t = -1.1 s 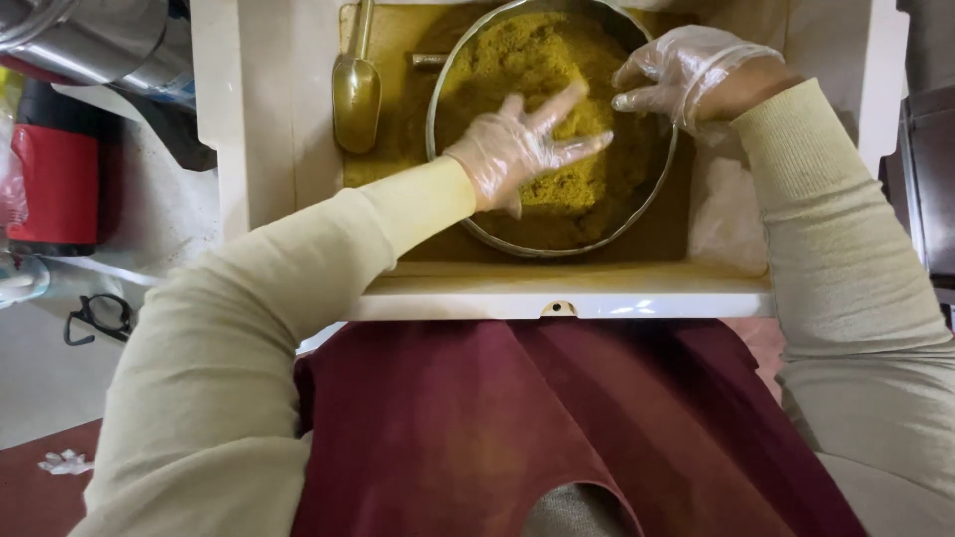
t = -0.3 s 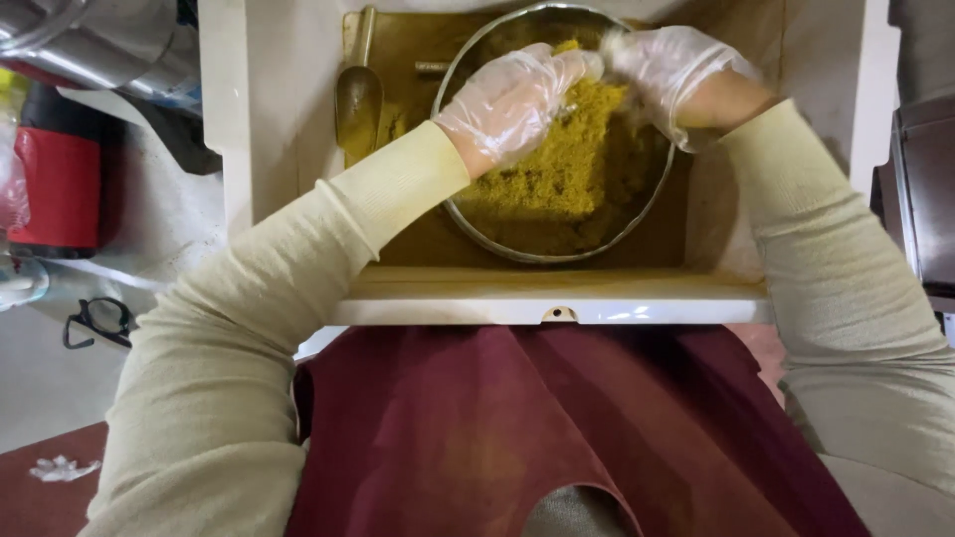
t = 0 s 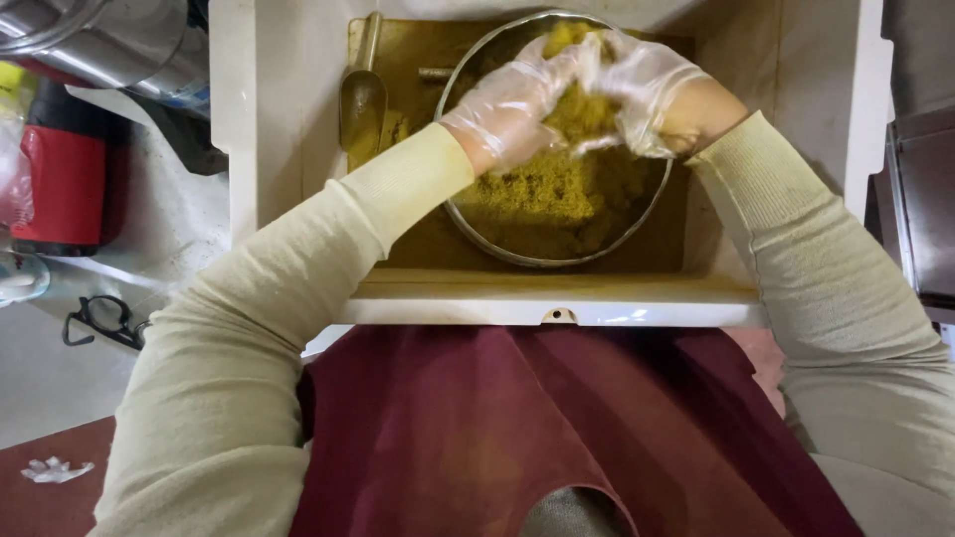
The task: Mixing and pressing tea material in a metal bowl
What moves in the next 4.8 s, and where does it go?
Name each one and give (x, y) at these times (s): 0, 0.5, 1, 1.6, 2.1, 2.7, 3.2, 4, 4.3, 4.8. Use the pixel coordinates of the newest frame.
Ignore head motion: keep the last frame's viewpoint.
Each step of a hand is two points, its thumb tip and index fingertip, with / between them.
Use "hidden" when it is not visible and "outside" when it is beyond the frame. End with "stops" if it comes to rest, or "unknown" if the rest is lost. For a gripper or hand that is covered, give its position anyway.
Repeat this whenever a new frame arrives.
yellow-green tea material: (576, 101) (558, 123) (552, 125) (554, 123) (554, 127) (555, 129) (556, 129) (551, 129) (549, 129) (541, 152)
left hand: (559, 144)/(588, 42) (527, 92)/(553, 74) (529, 137)/(548, 80) (538, 89)/(538, 111) (544, 146)/(530, 110) (520, 121)/(533, 123) (517, 137)/(525, 147) (511, 112)/(513, 131) (527, 166)/(515, 127) (569, 110)/(571, 48)
right hand: (575, 51)/(571, 55) (584, 111)/(578, 87) (566, 111)/(569, 91) (557, 100)/(549, 101) (592, 82)/(588, 79) (580, 116)/(575, 125) (601, 92)/(598, 87) (561, 113)/(557, 106) (561, 141)/(556, 98) (587, 64)/(564, 54)

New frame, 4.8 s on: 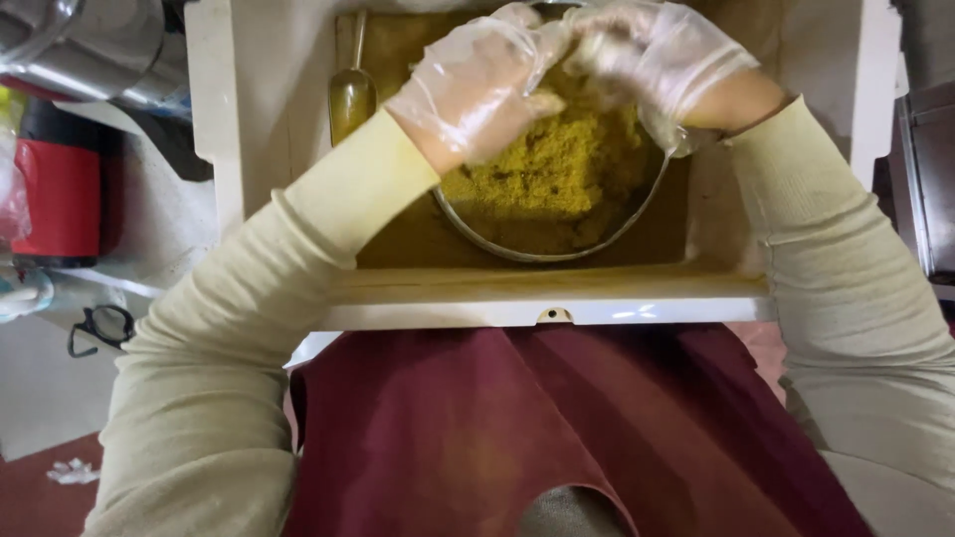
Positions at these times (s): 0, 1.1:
left hand: (563, 106)/(563, 43) (700, 174)/(716, 179)
right hand: (580, 59)/(557, 49) (769, 67)/outside

